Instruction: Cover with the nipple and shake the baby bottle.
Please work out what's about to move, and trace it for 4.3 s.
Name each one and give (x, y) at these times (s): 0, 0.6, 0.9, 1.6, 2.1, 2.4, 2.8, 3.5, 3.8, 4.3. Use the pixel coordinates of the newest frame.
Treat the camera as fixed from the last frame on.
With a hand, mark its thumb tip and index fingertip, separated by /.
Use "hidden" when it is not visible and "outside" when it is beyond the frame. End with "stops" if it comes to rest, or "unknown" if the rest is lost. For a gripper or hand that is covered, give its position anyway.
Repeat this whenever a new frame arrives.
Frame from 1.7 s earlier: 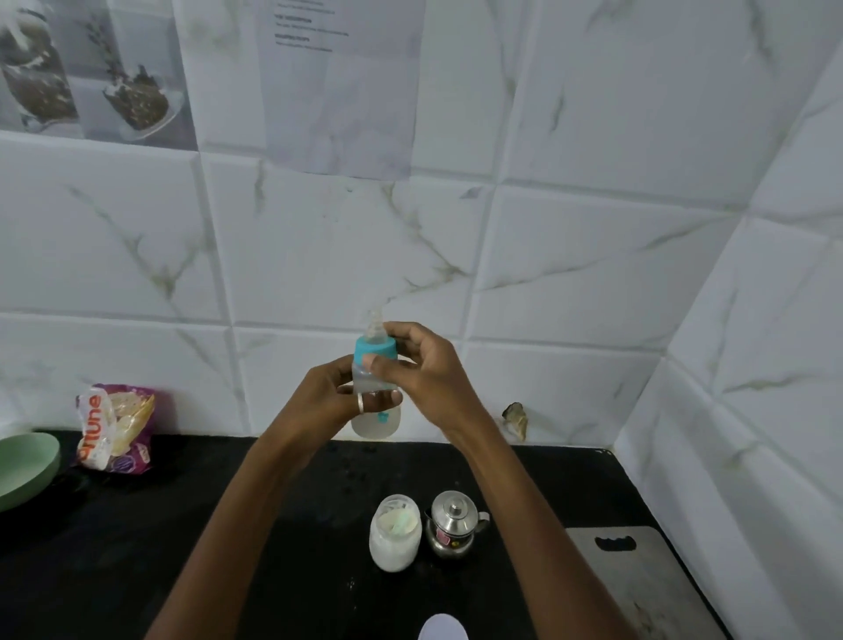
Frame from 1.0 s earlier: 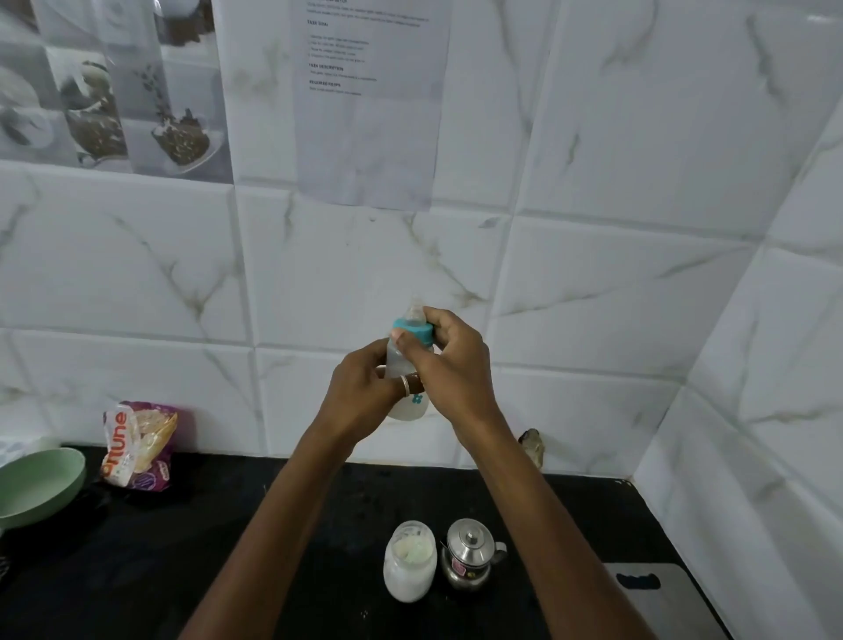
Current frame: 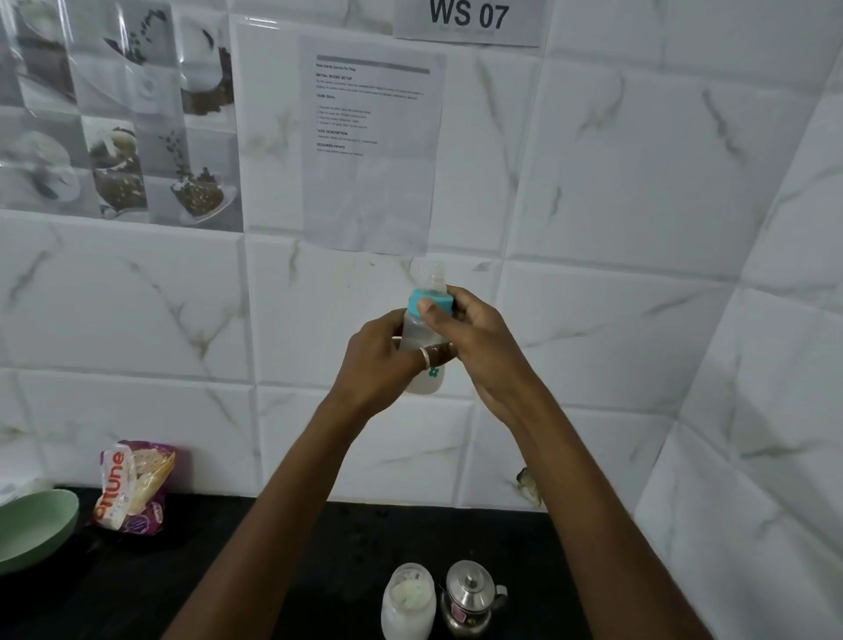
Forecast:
baby bottle with blue nipple cap: (425, 338) (434, 335) (432, 335) (450, 331) (464, 337) (448, 346) (416, 368) (430, 357) (409, 363) (438, 348)
left hand: (447, 342)/(431, 325) (441, 365)/(416, 307) (360, 319)/(354, 314) (347, 341)/(355, 341) (340, 344)/(356, 345) stops
right hand: (423, 299)/(419, 294) (422, 323)/(433, 315) (421, 333)/(428, 318) (434, 323)/(430, 319) (446, 329)/(439, 327) (435, 339)/(429, 336) (411, 359)/(411, 350) (420, 346)/(420, 340) (405, 351)/(409, 345) (425, 340)/(425, 333)

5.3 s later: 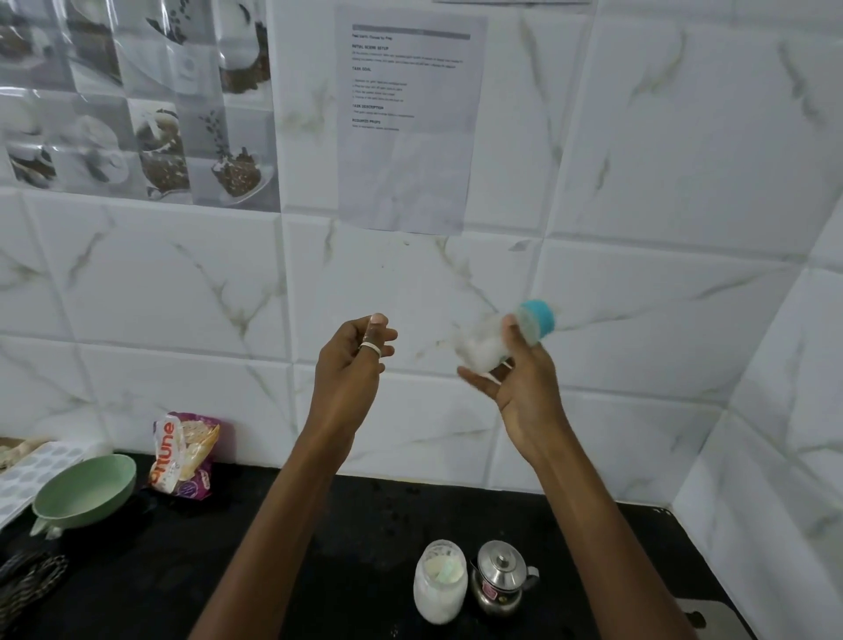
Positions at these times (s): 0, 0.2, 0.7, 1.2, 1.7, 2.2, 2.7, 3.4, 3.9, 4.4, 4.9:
baby bottle with blue nipple cap: (506, 335) (461, 355) (462, 363) (482, 351) (505, 339) (511, 341) (489, 342) (455, 369) (468, 354) (494, 344) (495, 347)
right hand: (500, 324)/(491, 320) (462, 344)/(458, 335) (464, 350)/(459, 342) (479, 341)/(474, 334) (497, 330)/(489, 325) (503, 328)/(493, 326) (488, 328)/(479, 326) (461, 355)/(457, 345) (466, 342)/(464, 335) (487, 335)/(479, 327) (485, 341)/(480, 330)

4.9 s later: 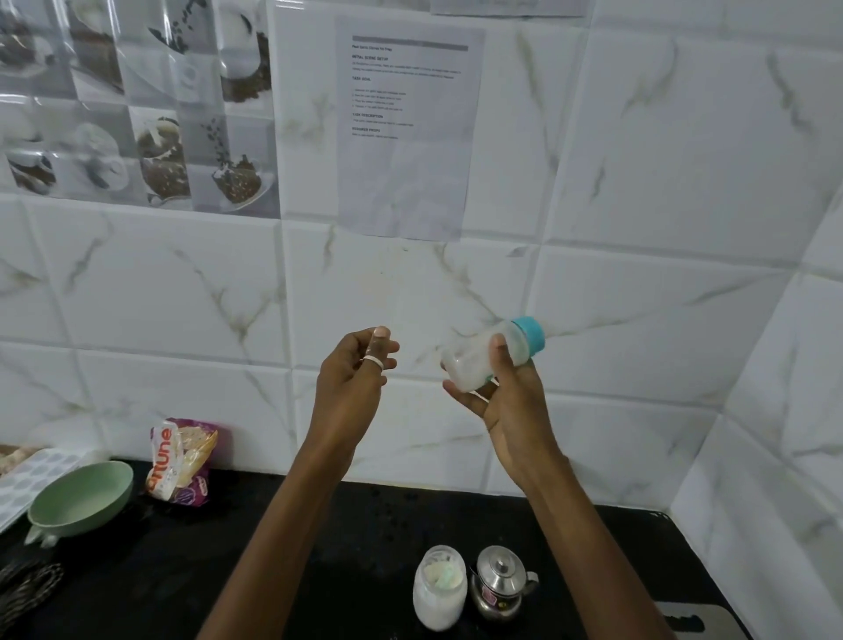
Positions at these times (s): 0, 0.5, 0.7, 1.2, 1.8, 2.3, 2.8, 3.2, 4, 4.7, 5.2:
baby bottle with blue nipple cap: (494, 352) (487, 365) (458, 378) (455, 380) (474, 376) (461, 381) (485, 368) (481, 368) (474, 372) (511, 338) (532, 333)
right hand: (484, 347)/(479, 336) (481, 359)/(476, 345) (457, 370)/(458, 353) (455, 368)/(459, 351) (473, 365)/(472, 352) (462, 370)/(465, 356) (483, 358)/(478, 348) (483, 357)/(474, 347) (475, 362)/(470, 350) (504, 331)/(499, 320) (524, 325)/(512, 316)

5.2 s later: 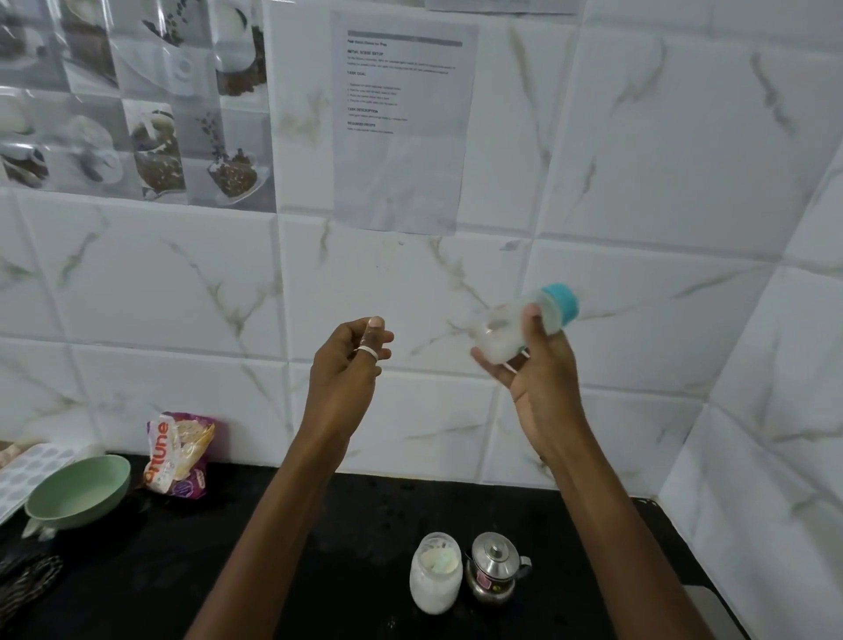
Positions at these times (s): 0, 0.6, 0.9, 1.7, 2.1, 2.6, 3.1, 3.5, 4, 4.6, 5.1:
baby bottle with blue nipple cap: (526, 323) (494, 336) (485, 342) (498, 337) (452, 364) (456, 352) (493, 335) (445, 371) (484, 350) (457, 371) (498, 344)
right hand: (517, 315)/(506, 307) (488, 328)/(481, 318) (478, 330)/(476, 322) (491, 332)/(483, 320) (454, 354)/(451, 339) (461, 341)/(458, 325) (486, 325)/(480, 317) (448, 363)/(446, 346) (480, 343)/(474, 334) (466, 359)/(464, 343) (491, 337)/(485, 327)

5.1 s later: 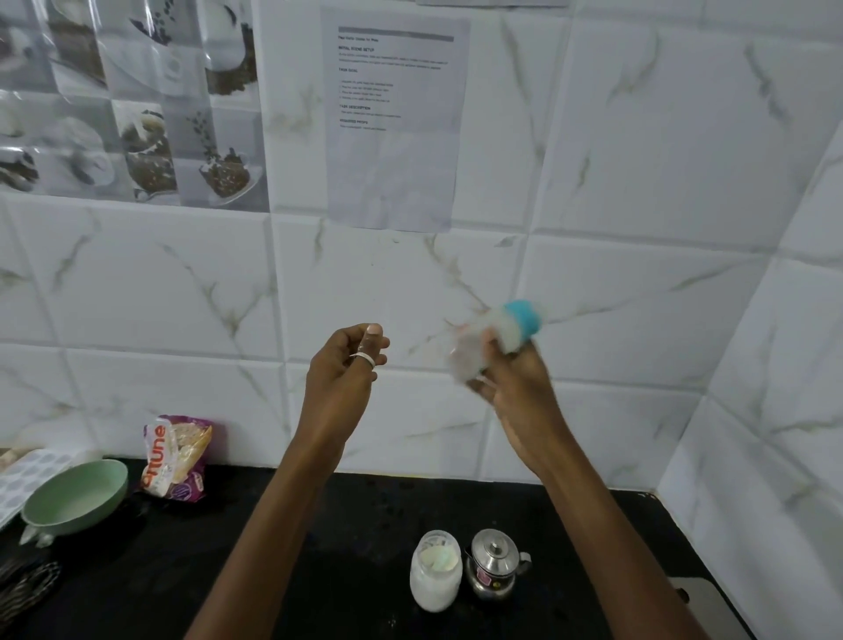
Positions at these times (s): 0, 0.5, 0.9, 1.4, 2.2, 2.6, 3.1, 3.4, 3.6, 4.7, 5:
baby bottle with blue nipple cap: (494, 340) (515, 326) (449, 364) (496, 339) (474, 312) (436, 345) (448, 350) (450, 357) (479, 343) (436, 368) (428, 373)
left hand: (370, 327)/(380, 326) (371, 329)/(380, 328) (368, 328)/(378, 326) (371, 328)/(381, 327) (359, 324)/(369, 324) (354, 321)/(365, 320) (359, 325)/(370, 324) (367, 329)/(377, 326) (369, 332)/(379, 330) (362, 337)/(374, 336) (358, 341)/(368, 339)
right hand: (486, 333)/(481, 324) (504, 323)/(499, 312) (457, 354)/(455, 337) (487, 330)/(486, 322) (463, 308)/(463, 296) (440, 337)/(444, 315) (455, 339)/(455, 325) (454, 342)/(455, 332) (477, 330)/(473, 325) (434, 354)/(440, 347) (431, 360)/(437, 347)

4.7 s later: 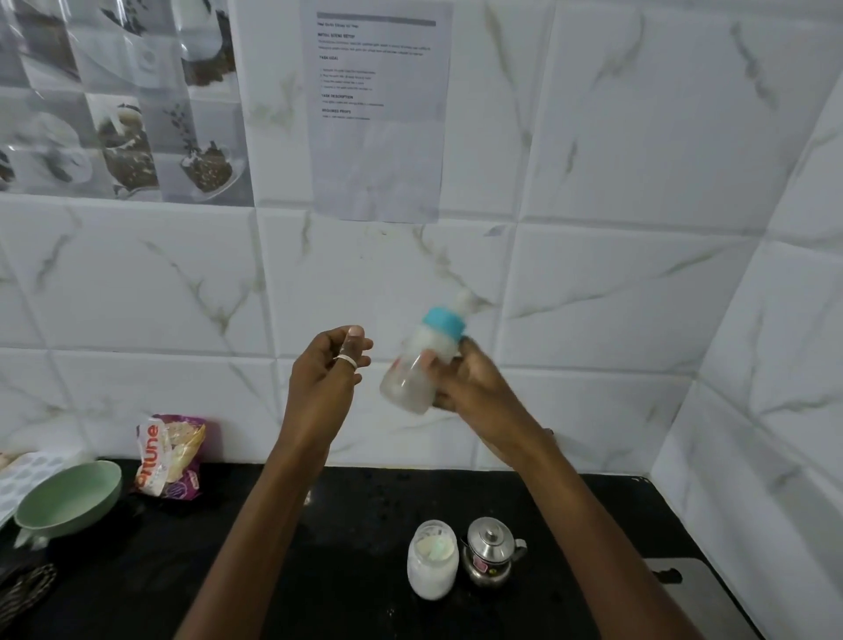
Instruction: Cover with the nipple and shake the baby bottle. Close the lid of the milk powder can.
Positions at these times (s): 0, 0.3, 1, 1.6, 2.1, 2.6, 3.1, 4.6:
baby bottle with blue nipple cap: (424, 359) (417, 365) (446, 362) (375, 441) (335, 561) (335, 551) (328, 551) (339, 555)
left hand: (349, 330)/(361, 328) (345, 334)/(355, 332) (352, 350)/(362, 349) (359, 429)/(366, 416) (344, 582)/(334, 538) (337, 577)/(338, 535) (328, 578)/(329, 532) outside/(391, 616)
right hand: (422, 345)/(428, 337) (419, 351)/(425, 338) (444, 358)/(441, 348) (364, 439)/(387, 410) (332, 586)/(349, 533) (331, 573)/(347, 534) (326, 574)/(341, 536) outside/(491, 621)

